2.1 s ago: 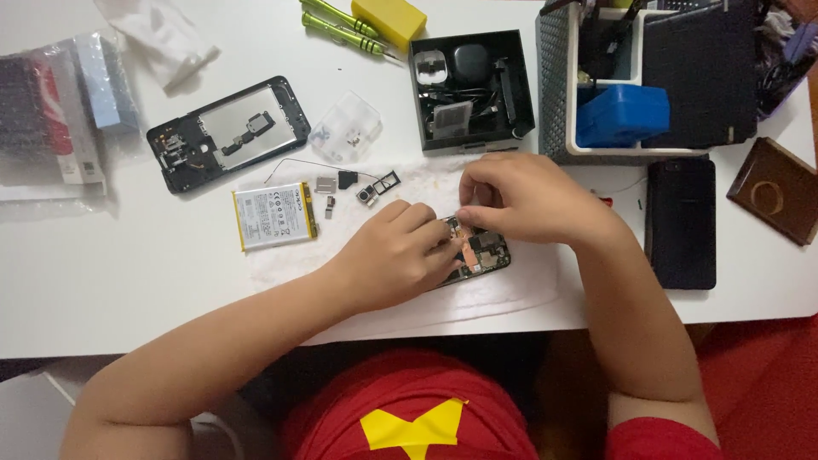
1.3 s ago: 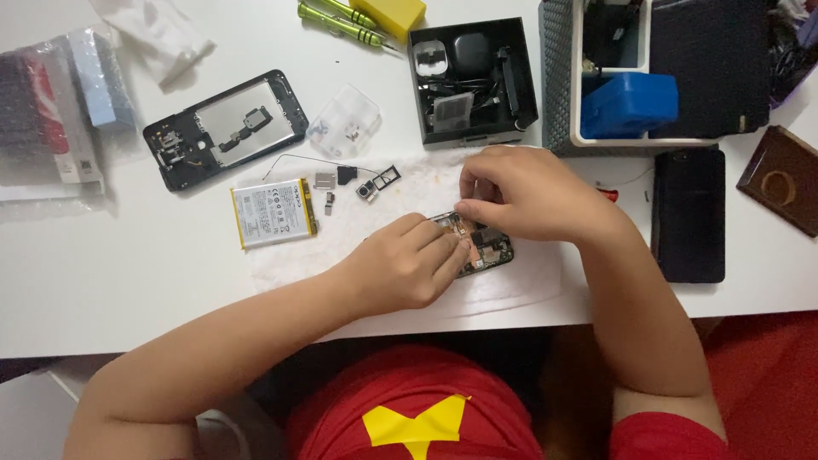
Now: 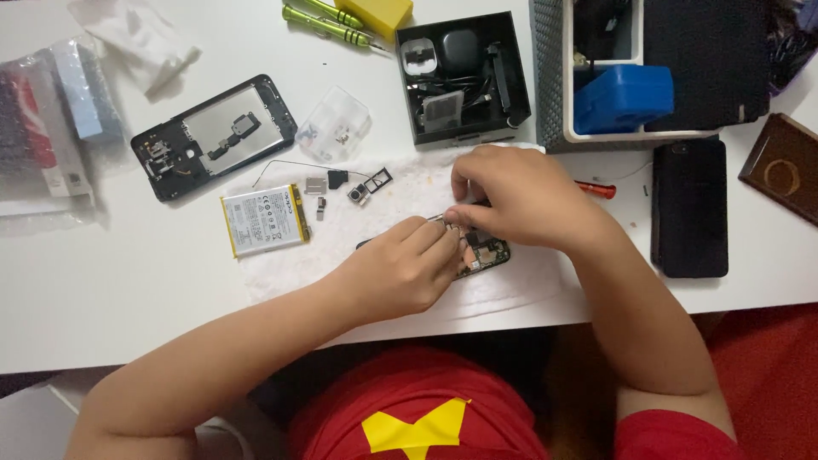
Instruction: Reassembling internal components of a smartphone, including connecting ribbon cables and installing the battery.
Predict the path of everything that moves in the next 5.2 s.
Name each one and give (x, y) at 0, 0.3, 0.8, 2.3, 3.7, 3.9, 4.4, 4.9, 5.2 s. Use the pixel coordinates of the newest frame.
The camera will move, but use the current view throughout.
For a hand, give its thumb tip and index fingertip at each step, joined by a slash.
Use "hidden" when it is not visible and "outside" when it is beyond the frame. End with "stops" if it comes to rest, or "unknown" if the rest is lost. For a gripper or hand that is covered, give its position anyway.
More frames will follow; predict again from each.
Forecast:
open smartphone with exposed circuit board: (465, 249) (465, 249) (463, 244) (468, 240) (436, 244) stops
left hand: (463, 263)/(458, 250) (470, 276)/(455, 251) (459, 270)/(453, 250) (478, 240)/(450, 253) (476, 277)/(481, 238) (480, 273)/(478, 239) (473, 270)/(477, 237) stops
right hand: (458, 212)/(464, 201) (453, 212)/(462, 201) (447, 186)/(467, 192) (598, 205)/(576, 195) (506, 260)/(499, 251) (496, 271)/(487, 250) (494, 271)/(489, 258) (488, 277)/(481, 250) (475, 265)/(488, 268)

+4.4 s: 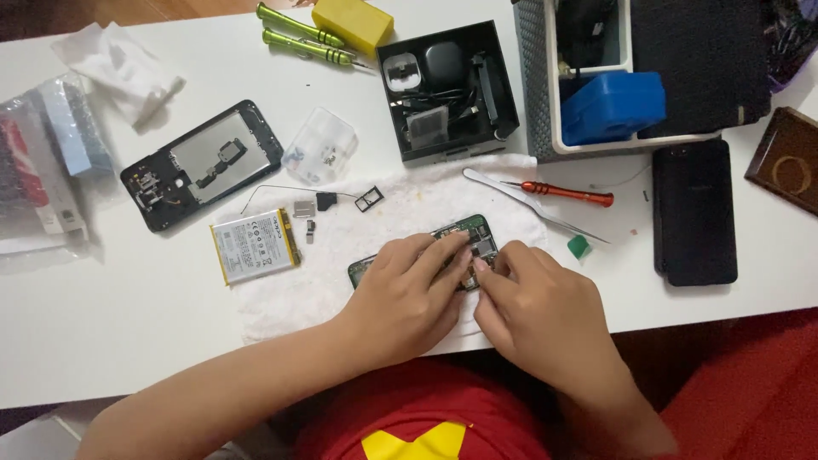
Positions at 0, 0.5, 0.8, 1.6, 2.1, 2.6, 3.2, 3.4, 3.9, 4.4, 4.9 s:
open smartphone with exposed circuit board: (426, 261) (425, 261) (423, 260) (422, 260) (424, 259) (427, 270) (449, 255) (453, 256) (458, 254) (443, 264) (443, 264)
left hand: (463, 289)/(466, 254) (460, 291)/(464, 256) (458, 287)/(465, 256) (460, 292)/(465, 263) (463, 291)/(455, 273) (342, 194)/(352, 192) (458, 299)/(451, 280) (460, 301)/(453, 277) (455, 297)/(443, 284) (264, 160)/(262, 170) (293, 242)/(298, 233)
right hand: (487, 288)/(481, 275) (480, 295)/(472, 267) (466, 283)/(481, 284) (482, 260)/(499, 251) (488, 252)/(487, 251) (499, 234)/(531, 239) (489, 252)/(497, 255) (489, 253)/(499, 250) (490, 251)/(484, 258) (469, 260)/(505, 252) (486, 255)/(481, 260)

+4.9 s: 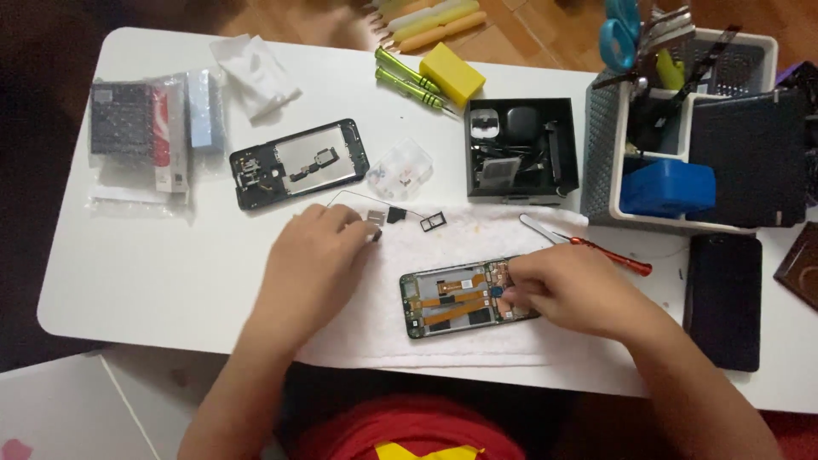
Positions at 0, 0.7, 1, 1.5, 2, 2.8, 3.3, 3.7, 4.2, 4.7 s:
left hand: (362, 243)/(369, 236) (487, 272)/(481, 270) (525, 294)/(521, 300) (510, 280)/(535, 278) (519, 309)/(531, 305) (528, 316)/(535, 305) (532, 322)/(521, 313) (534, 337)/(549, 318) (317, 273)/(296, 221) (318, 275)/(297, 214)
right hand: (527, 294)/(522, 297) (548, 224)/(591, 253) (550, 228)/(580, 262) (555, 226)/(582, 260) (547, 230)/(576, 261) (544, 230)/(569, 259) (534, 235)/(565, 255) (528, 236)/(563, 260) (697, 349)/(795, 342) (683, 315)/(738, 280)

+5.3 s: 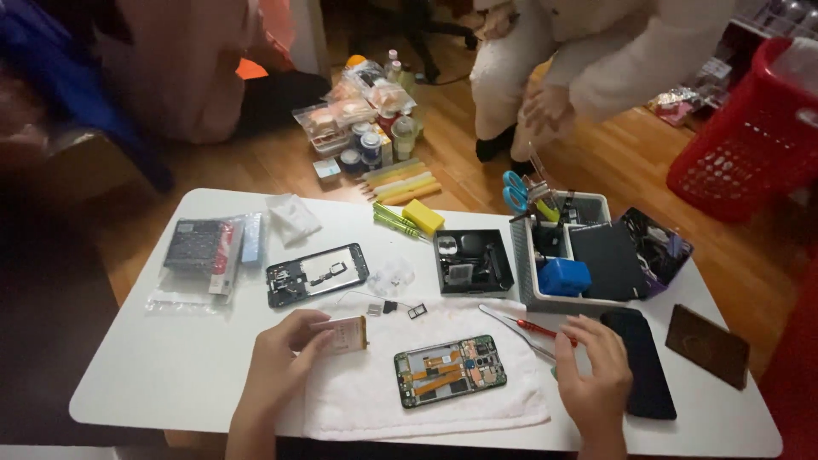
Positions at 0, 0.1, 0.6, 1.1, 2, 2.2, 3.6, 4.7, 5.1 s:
silver phone battery with yellow edges: (339, 336) (339, 335) (335, 329) (327, 321) (337, 335) (336, 334) (344, 341) (430, 356) (440, 371)
left hand: (329, 336)/(330, 324) (327, 337)/(328, 322) (324, 331)/(322, 320) (315, 324)/(313, 314) (334, 337)/(334, 316) (334, 335)/(333, 315) (358, 364)/(341, 321) (445, 385)/(419, 330) (456, 397)/(436, 349)
right hand: (562, 338)/(562, 330) (560, 336)/(559, 330) (549, 336)/(545, 329) (548, 336)/(545, 332) (543, 336)/(540, 332) (542, 336)/(539, 331) (540, 340)/(537, 334) stops

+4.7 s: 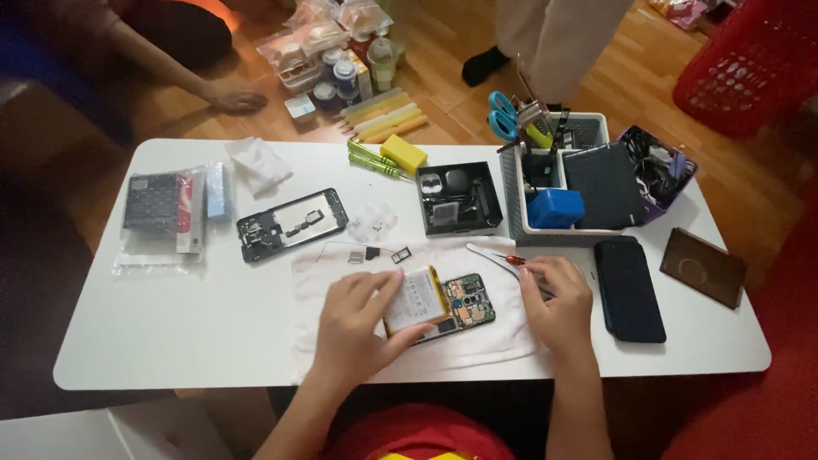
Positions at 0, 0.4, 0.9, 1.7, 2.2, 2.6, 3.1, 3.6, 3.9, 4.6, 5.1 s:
silver phone battery with yellow edges: (413, 299) (427, 312) (427, 313) (430, 309) stops
left hand: (430, 326)/(399, 274) (443, 336)/(421, 291) (440, 337)/(423, 298) (434, 329)/(423, 307) (435, 323)/(423, 304) (436, 322)/(426, 302) (439, 321)/(430, 301) stops
right hand: (525, 273)/(521, 266) (524, 273)/(521, 266) (523, 274)/(520, 266) (518, 275)/(514, 271) (503, 281)/(502, 270) (490, 276)/(488, 270) (456, 315)/(483, 316) (465, 311)/(499, 315) (455, 313)/(498, 313) (457, 302)/(493, 308) (459, 312)/(493, 308)

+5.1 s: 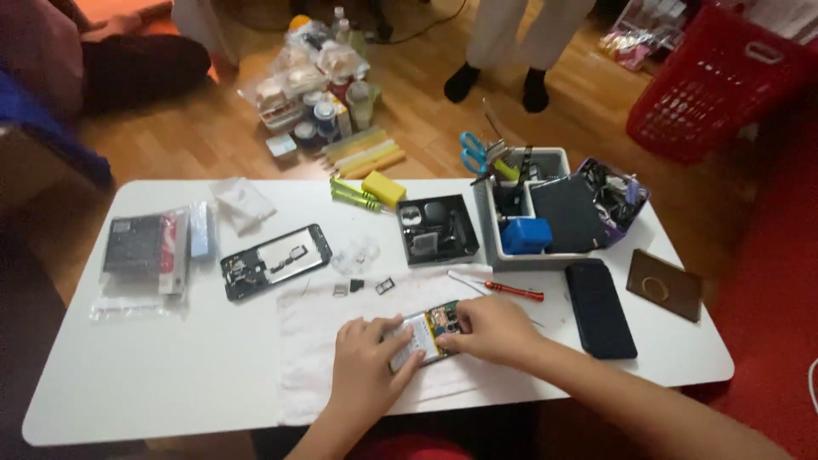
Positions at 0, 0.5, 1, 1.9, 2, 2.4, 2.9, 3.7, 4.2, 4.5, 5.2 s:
left hand: (422, 352)/(412, 334) (420, 353)/(410, 332) (420, 352)/(415, 332) (427, 354)/(425, 338) (429, 355)/(426, 344) (427, 356)/(426, 345) (429, 356)/(430, 343) (426, 358)/(424, 347) (426, 356)/(423, 347) (429, 359)/(421, 323) (427, 357)/(427, 338)
right hand: (438, 341)/(471, 336) (436, 341)/(459, 336) (447, 347)/(453, 354) (451, 356)/(443, 341) (448, 354)/(446, 345) (444, 354)/(450, 351) (442, 356)/(443, 346) (452, 356)/(444, 340) (445, 354)/(436, 321) (447, 365)/(439, 344) (451, 360)/(444, 344)

